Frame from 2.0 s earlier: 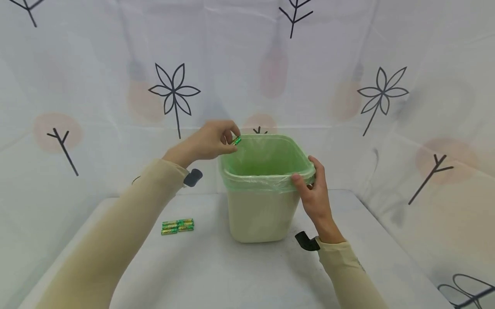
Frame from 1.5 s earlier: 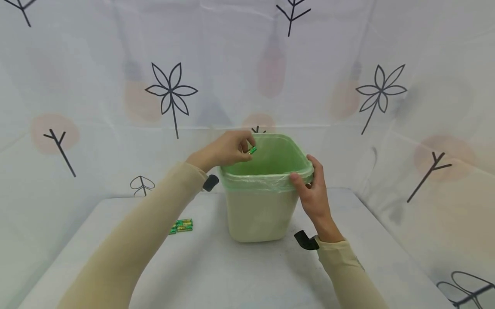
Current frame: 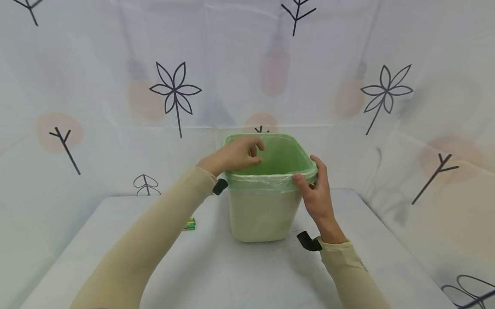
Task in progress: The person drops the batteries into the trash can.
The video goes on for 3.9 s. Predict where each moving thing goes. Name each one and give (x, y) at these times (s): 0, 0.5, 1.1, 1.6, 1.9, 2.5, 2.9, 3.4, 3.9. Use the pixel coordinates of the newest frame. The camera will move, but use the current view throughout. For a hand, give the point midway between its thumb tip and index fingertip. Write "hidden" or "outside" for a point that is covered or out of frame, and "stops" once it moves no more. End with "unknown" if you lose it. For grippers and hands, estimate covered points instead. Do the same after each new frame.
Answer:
left hand: (270, 156) (239, 150) (201, 193) (190, 220) (185, 227) (181, 234) stops

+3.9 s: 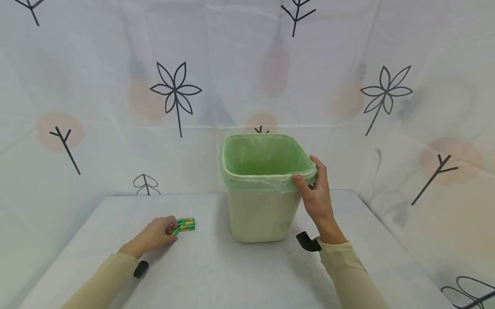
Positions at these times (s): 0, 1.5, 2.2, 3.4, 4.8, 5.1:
green and gold battery: (176, 232) (192, 200) (218, 153) (261, 158) hidden hidden
left hand: (183, 236) (199, 204) (225, 155) (269, 159) (241, 150) (213, 162)

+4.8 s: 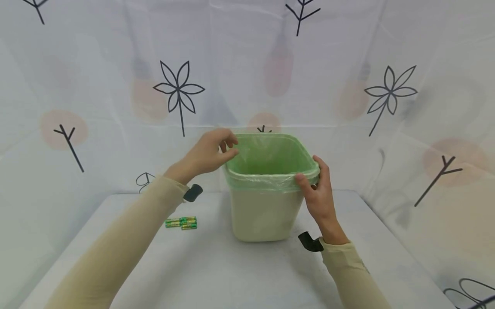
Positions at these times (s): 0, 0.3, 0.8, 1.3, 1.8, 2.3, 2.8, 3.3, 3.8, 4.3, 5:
green and gold battery: (189, 227) (189, 227) (189, 227) (189, 227) (190, 226) (192, 227) (195, 229) (197, 230) (198, 231) (198, 230) (198, 209)
left hand: (244, 150) (216, 162) (204, 196) (199, 217) (199, 227) (200, 232) (203, 232) (204, 233) (205, 233) (206, 233) (206, 213)

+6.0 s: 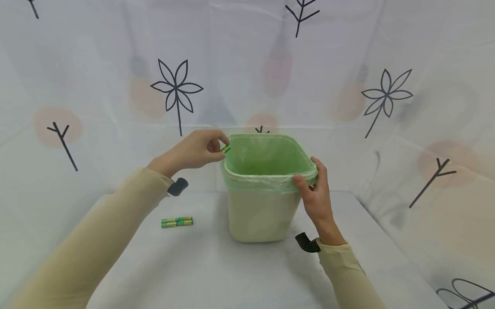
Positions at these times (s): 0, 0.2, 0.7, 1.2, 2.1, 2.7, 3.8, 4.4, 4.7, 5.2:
green and gold battery: (226, 149) (240, 148) (262, 156) (265, 159) hidden hidden hidden hidden hidden hidden
left hand: (233, 152) (246, 149) (270, 157) (274, 160) (275, 155) (227, 156) (186, 217) (181, 225) (179, 228) (180, 231)

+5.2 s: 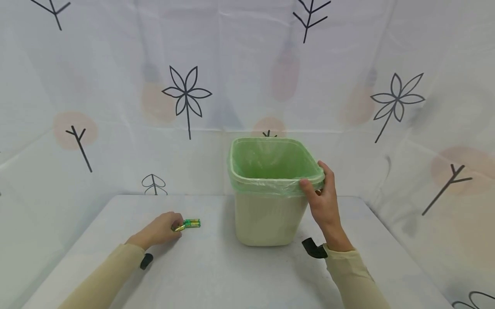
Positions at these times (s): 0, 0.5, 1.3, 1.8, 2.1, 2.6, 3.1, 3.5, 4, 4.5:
green and gold battery: (179, 228) (181, 230) (188, 212) (211, 170) (228, 151) (268, 153) (277, 164) (274, 172) hidden hidden
left hand: (187, 232) (188, 233) (195, 215) (216, 172) (234, 154) (274, 156) (284, 167) (283, 167) (282, 163) (244, 158)

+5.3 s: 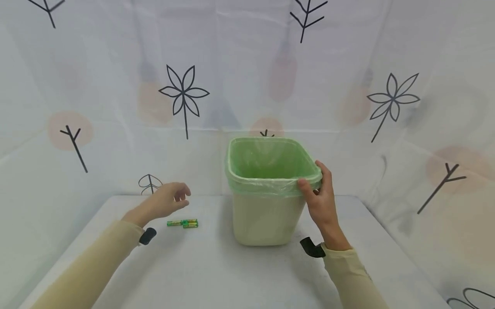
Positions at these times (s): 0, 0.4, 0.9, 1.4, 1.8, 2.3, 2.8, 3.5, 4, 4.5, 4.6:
green and gold battery: (175, 224) (175, 224) (175, 224) (176, 225) (176, 227) (177, 228) (178, 209) (211, 162) (248, 155) (266, 162) (266, 162)
left hand: (195, 201) (188, 217) (184, 225) (183, 228) (183, 230) (183, 230) (185, 212) (218, 164) (255, 156) (273, 163) (274, 164)

